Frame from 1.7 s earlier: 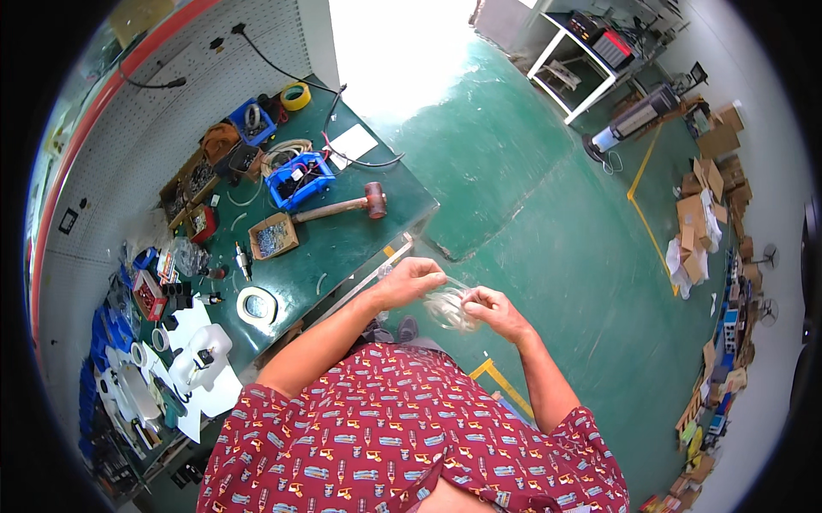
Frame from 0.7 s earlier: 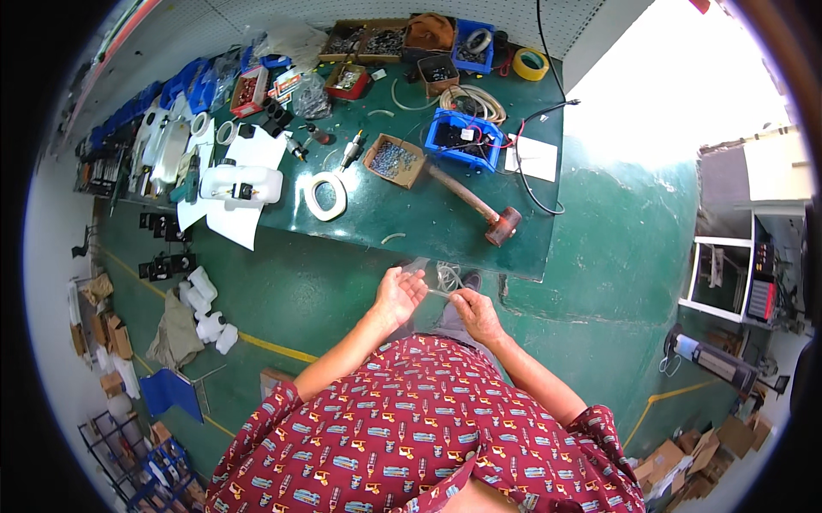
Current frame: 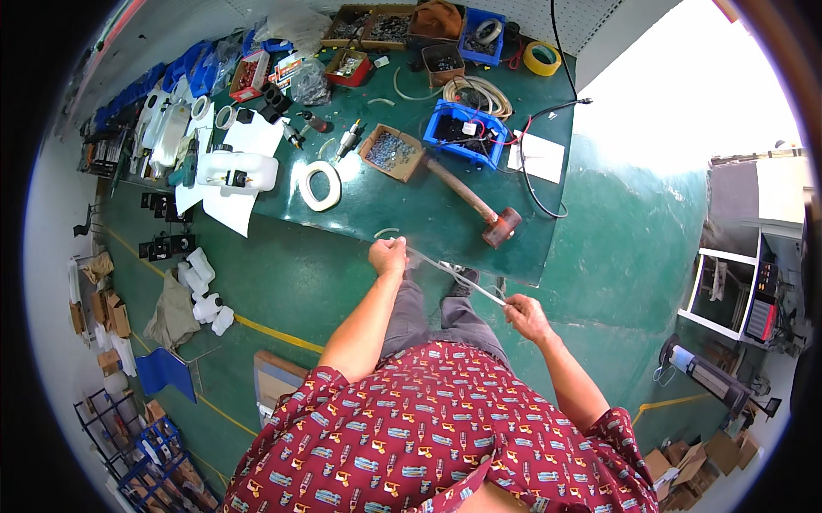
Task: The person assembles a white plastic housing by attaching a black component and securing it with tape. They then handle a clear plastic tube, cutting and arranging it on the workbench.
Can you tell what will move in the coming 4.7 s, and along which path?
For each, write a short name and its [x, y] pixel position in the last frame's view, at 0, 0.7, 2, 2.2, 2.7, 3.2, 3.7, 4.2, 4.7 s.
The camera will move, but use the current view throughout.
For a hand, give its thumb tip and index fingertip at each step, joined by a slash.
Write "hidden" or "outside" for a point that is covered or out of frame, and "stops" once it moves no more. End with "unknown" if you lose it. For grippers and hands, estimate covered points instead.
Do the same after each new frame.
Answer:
long clear plastic tube: [457, 274] [471, 268] [471, 289] [464, 285] [430, 237] [386, 173] [404, 182] [436, 186] [450, 253]
large black scissors: hidden hidden [199, 162] [199, 162] [212, 163] [186, 142] [357, 231] [396, 183] [375, 153]
left hand: [403, 237]/[401, 244] [384, 230]/[384, 240] [350, 232]/[346, 235] [308, 230]/[307, 233] [215, 179]/[212, 176] [197, 157]/[192, 154] [376, 257]/[396, 227] [399, 204]/[413, 183] [394, 172]/[393, 160]
right hand: [504, 308]/[503, 307] [535, 289]/[537, 288] [524, 282]/[524, 290] [512, 279]/[514, 288] [465, 240]/[466, 255] [419, 186]/[423, 193] [426, 169]/[430, 173] [439, 157]/[445, 160] [457, 188]/[454, 182]

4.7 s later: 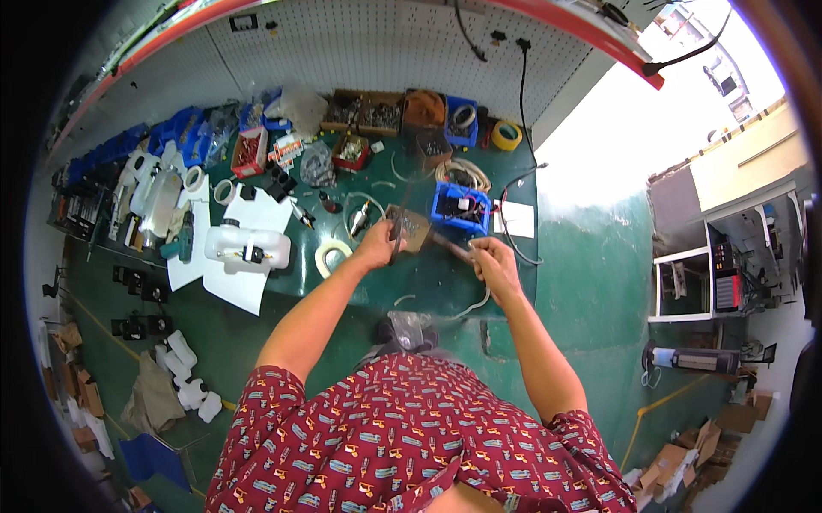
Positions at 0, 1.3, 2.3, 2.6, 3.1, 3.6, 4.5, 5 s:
long clear plastic tube: [473, 305] [496, 335] [543, 308] [534, 312] [532, 303] [471, 328] [479, 348] [512, 326]
large black scissors: [396, 231] [395, 314] [502, 320] [520, 279] [483, 236] [465, 307] [400, 311] [389, 313]
left hand: [407, 246]/[403, 237] [398, 310]/[400, 318] [494, 329]/[494, 307] [512, 301]/[517, 285] [479, 249]/[474, 244] [473, 314]/[470, 320] [402, 314]/[403, 321] [394, 313]/[392, 320]
right hand: [472, 253]/[467, 249] [523, 339]/[523, 340] [547, 255]/[545, 260] [533, 243]/[533, 246] [528, 227]/[527, 230] [473, 319]/[466, 311] [510, 347]/[510, 349] [529, 325]/[532, 325]

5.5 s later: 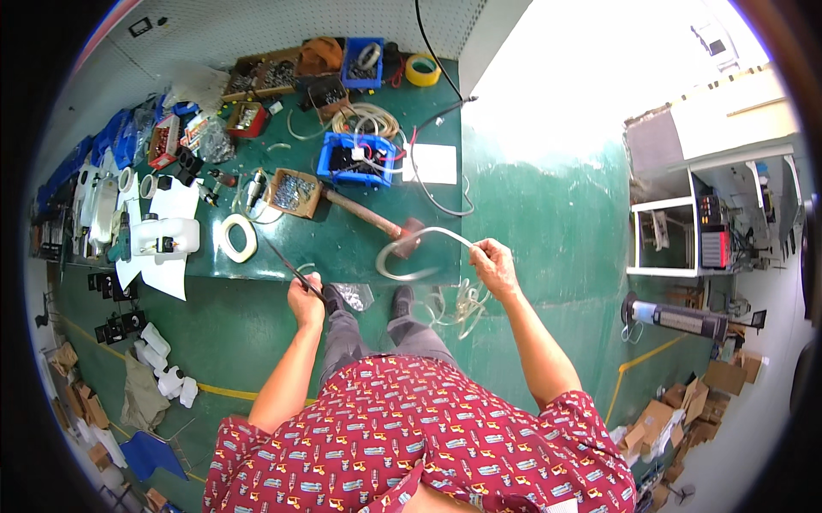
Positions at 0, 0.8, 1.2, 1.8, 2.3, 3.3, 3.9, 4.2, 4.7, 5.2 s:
long clear plastic tube: [450, 272] [414, 226] [408, 226] [401, 254] [425, 301] [373, 307] [401, 301] [432, 294] [434, 282] [432, 252]
large black scissors: [299, 276] [382, 204] [362, 181] [370, 228] [382, 291] [298, 286] [302, 279] [294, 277] [293, 275] [389, 297]
left hand: [318, 274]/[316, 281] [384, 229]/[387, 210] [381, 190]/[376, 189] [386, 233]/[382, 225] [387, 313]/[382, 309] [316, 282]/[319, 288] [315, 275]/[318, 283] [313, 275]/[313, 280] [312, 274]/[314, 281] [403, 313]/[407, 289]
right hand: [471, 250]/[470, 254] [407, 169]/[411, 172] [405, 160]/[403, 165] [447, 185]/[443, 189] [532, 283]/[531, 287] [390, 325]/[389, 322] [433, 316]/[431, 314] [459, 297]/[463, 296] [465, 278]/[468, 280] [444, 219]/[447, 223]

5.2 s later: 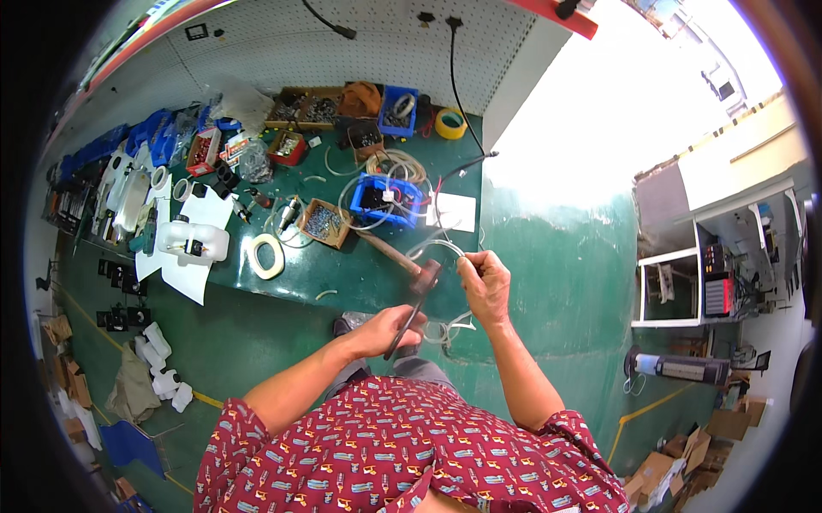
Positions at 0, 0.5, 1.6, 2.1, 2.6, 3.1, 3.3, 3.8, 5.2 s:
long clear plastic tube: [450, 289] [436, 306] [416, 334] [420, 332] [426, 333] [439, 330] [444, 328] [460, 300] [424, 283]
large black scissors: [406, 326] [396, 243] [328, 316] [331, 304] [320, 304] [317, 301] [317, 299] [397, 317] [415, 235]
left hand: [418, 341]/[423, 321] [394, 265]/[402, 254] [343, 315]/[343, 321] [347, 306]/[346, 312] [336, 304]/[335, 314] [334, 304]/[332, 312] [334, 303]/[330, 311] [407, 331]/[413, 309] [426, 249]/[420, 235]
right hand: [463, 259]/[464, 263] [424, 220]/[426, 222] [388, 359]/[384, 350] [453, 344]/[457, 347] [473, 342]/[473, 341] [478, 329]/[481, 328] [477, 329]/[480, 328] [470, 260]/[467, 264] [464, 205]/[460, 208]

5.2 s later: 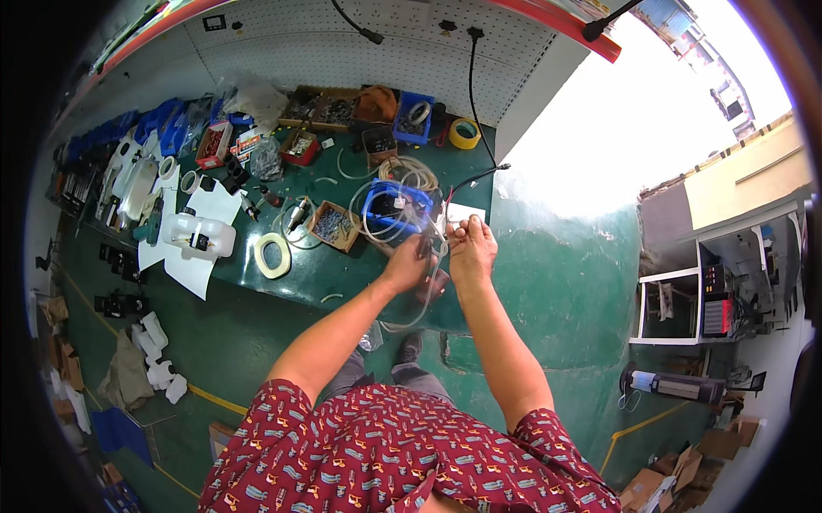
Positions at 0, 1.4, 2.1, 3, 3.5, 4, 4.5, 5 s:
long clear plastic tube: [432, 292] [477, 296] [470, 359] [454, 348] [466, 365] [458, 357] [459, 343] [327, 346]
large black scissors: [424, 244] [365, 269] [366, 202] [403, 264] stops
cut length of clear tube: hidden [393, 286] [383, 180] [370, 169] stops
left hand: [434, 259]/[429, 243] [358, 283]/[356, 267] [366, 215]/[360, 196] [398, 276]/[390, 256] [420, 343]/[418, 341] [416, 357]/[414, 355] [413, 333]/[413, 335] [301, 380]/[303, 382]
right hand: [475, 216]/[472, 219] [578, 259]/[576, 263] [524, 328]/[522, 331] [449, 366]/[450, 371] [538, 358]/[537, 362] [504, 382]/[503, 385] [451, 352]/[449, 355] [355, 366]/[356, 370]

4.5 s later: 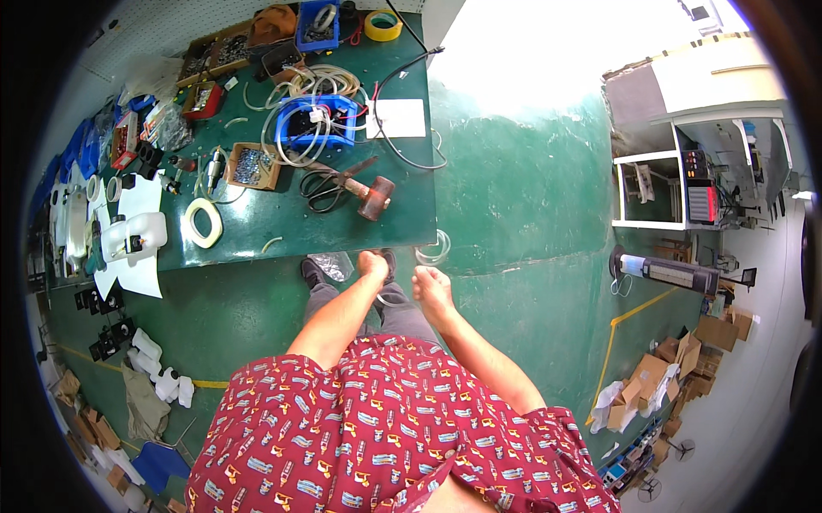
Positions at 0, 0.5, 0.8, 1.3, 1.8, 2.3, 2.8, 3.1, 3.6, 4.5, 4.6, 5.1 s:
long clear plastic tube: [426, 254] [289, 295] [247, 337] [321, 335] [360, 294] [383, 268] [394, 251] [395, 249] [388, 223] [344, 194] [339, 196] [309, 200]
large black scissors: [333, 185] [333, 185] [333, 185] [333, 185] [333, 185] [333, 185] [333, 185] [333, 185] [333, 185] [323, 257] [308, 276] [308, 211]
left hand: [375, 253]/[377, 256] [279, 338]/[282, 340] [281, 352]/[286, 354] [315, 317]/[322, 316] [320, 284]/[327, 290] [279, 251]/[286, 258] [275, 253]/[281, 265] [283, 251]/[287, 267] [301, 185]/[304, 194] [330, 258]/[326, 247] [321, 275]/[315, 264] [327, 227]/[326, 205]
right hand: [417, 268]/[416, 271] [317, 311]/[321, 315] [287, 332]/[292, 336] [319, 323]/[321, 318] [360, 319]/[355, 295] [424, 276]/[425, 277] [436, 248]/[437, 244] [443, 243]/[448, 242] [448, 246]/[450, 252] [372, 148]/[374, 156] [360, 147]/[364, 151] [319, 152]/[322, 151]

